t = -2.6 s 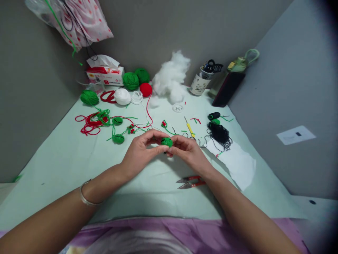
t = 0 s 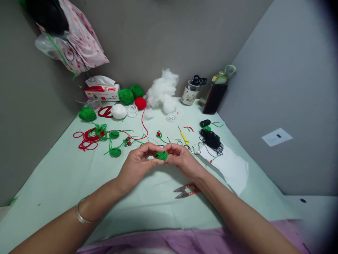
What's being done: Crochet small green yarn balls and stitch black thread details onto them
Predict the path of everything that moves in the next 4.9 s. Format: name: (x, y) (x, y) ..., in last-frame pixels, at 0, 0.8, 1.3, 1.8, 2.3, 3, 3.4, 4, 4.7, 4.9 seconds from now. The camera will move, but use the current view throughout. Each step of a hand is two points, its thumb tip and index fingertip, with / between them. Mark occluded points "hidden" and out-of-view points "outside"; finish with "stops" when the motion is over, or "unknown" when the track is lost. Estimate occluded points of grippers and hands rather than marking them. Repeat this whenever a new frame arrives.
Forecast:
small green crocheted ball: (162, 156) (161, 158) (158, 163) (152, 156) (155, 156) (172, 143) (169, 145) (160, 154) (162, 153) (163, 152)
sewing needle with black thread: (164, 153) (163, 153) (218, 132) (188, 144) (164, 154) (144, 139) (155, 146) (155, 149) (156, 153) (156, 151)
left hand: (166, 161)/(164, 152) (166, 163)/(165, 158) (161, 157)/(161, 164) (155, 148)/(154, 159) (158, 149)/(156, 156) (146, 142)/(144, 143) (157, 146)/(157, 151) (155, 149)/(158, 149) (159, 155)/(152, 156) (157, 151)/(149, 149)
right hand: (162, 158)/(163, 153) (162, 155)/(162, 157) (206, 122)/(205, 128) unknown

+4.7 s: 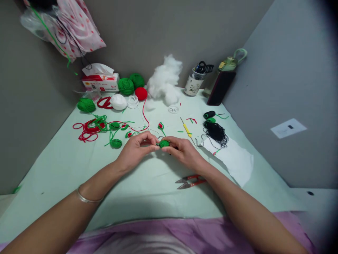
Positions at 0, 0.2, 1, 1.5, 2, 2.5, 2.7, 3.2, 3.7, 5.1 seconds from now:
small green crocheted ball: (164, 144) (165, 143) (162, 150) (162, 151) (167, 153) (168, 157) (161, 143) (153, 132) (156, 135) (158, 141)
sewing needle with black thread: (158, 145) (157, 142) (168, 150) (178, 148) (184, 139) (186, 140) (178, 145) (162, 150) (169, 147) (163, 146)
left hand: (161, 147)/(154, 147) (158, 142)/(151, 140) (161, 140)/(160, 147) (164, 151)/(167, 144) (167, 160)/(171, 149) (171, 164)/(167, 155) (164, 149)/(160, 142) (157, 137)/(151, 127) (161, 141)/(157, 130) (164, 146)/(160, 138)
right hand: (162, 147)/(161, 147) (163, 146)/(162, 146) (162, 156)/(154, 146) (177, 135)/(168, 133) (186, 127)/(182, 129) (187, 126)/(184, 128) (183, 139)/(177, 141) (165, 160)/(165, 166) (170, 149)/(169, 152) (162, 149)/(165, 148)

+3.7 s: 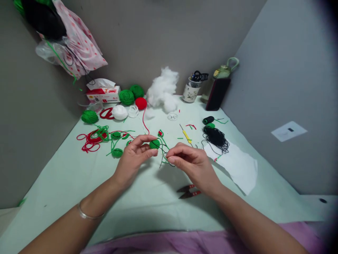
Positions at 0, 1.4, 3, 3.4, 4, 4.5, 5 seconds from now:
small green crocheted ball: (155, 144) (157, 149) (143, 141) (158, 152) (158, 151) (157, 149) (158, 152)
sewing needle with black thread: (166, 156) (162, 155) (304, 105) (167, 147) (162, 157) (159, 157) (162, 155)
left hand: (159, 150)/(155, 139) (162, 155)/(158, 147) (145, 147)/(147, 140) (159, 158)/(161, 147) (158, 152)/(161, 146) (158, 151)/(156, 144) (161, 155)/(158, 149)
right hand: (167, 157)/(167, 160) (160, 158)/(164, 156) (283, 101)/(277, 109) (169, 146)/(168, 147) (161, 158)/(165, 159) (158, 160)/(161, 166) (164, 156)/(164, 163)

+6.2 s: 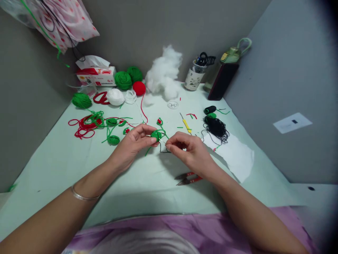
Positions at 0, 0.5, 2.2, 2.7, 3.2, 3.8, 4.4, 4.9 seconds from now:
sewing needle with black thread: (166, 144) (163, 144) hidden (291, 60) (217, 107) (166, 139) (164, 141) (163, 142)
left hand: (158, 138)/(156, 132) (159, 139)/(156, 134) (158, 146)/(158, 139) (156, 138)/(156, 136) (156, 137)/(156, 133) (159, 140)/(158, 135) (161, 142)/(160, 135) (163, 144)/(160, 134)

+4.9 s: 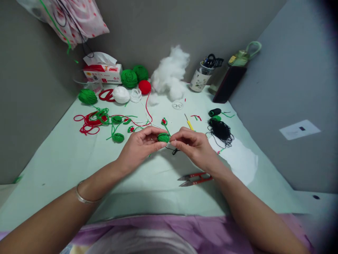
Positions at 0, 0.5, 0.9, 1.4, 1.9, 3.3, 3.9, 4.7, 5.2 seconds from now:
small green crocheted ball: (164, 138) (164, 136) (166, 140) (165, 140) (166, 139) (162, 132) (157, 129) (172, 155) (169, 150)
sewing needle with black thread: (169, 143) (171, 141) (172, 142) (172, 141) (171, 141) (169, 137) (150, 129) (177, 146) (172, 143)
left hand: (170, 144)/(167, 134) (166, 137)/(167, 129) (169, 143)/(169, 134) (168, 140)/(169, 134) (167, 140)/(168, 134) (164, 134)/(164, 126) (160, 128)/(156, 127) (176, 153)/(175, 152) (174, 145)/(171, 153)
right hand: (172, 142)/(170, 144) (173, 141)/(171, 141) (170, 142)/(173, 144) (173, 143)/(171, 142) (171, 138)/(174, 140) (167, 145)/(168, 144) (153, 173)/(154, 180) (176, 139)/(178, 144) (176, 135)/(176, 140)

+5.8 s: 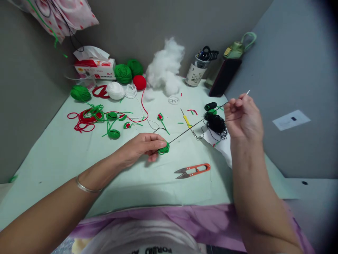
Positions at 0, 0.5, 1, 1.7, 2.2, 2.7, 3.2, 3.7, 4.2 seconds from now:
small green crocheted ball: (164, 148) (160, 150) (160, 139) stops
sewing needle with black thread: (247, 94) (252, 99) (245, 100) (171, 135) (169, 137) (166, 139) stops
left hand: (168, 143)/(165, 147) (166, 146)/(163, 148) (163, 139)/(165, 134) (162, 139)/(162, 130) (162, 142)/(162, 131) (165, 145)/(162, 134) stops
right hand: (241, 91)/(246, 97) (265, 101)/(265, 100) (246, 96)/(252, 94) (179, 136)/(175, 139) (176, 138)/(174, 142) (166, 139)/(168, 142) (169, 138)/(166, 139) (165, 138)/(167, 141) (166, 138)/(167, 138)

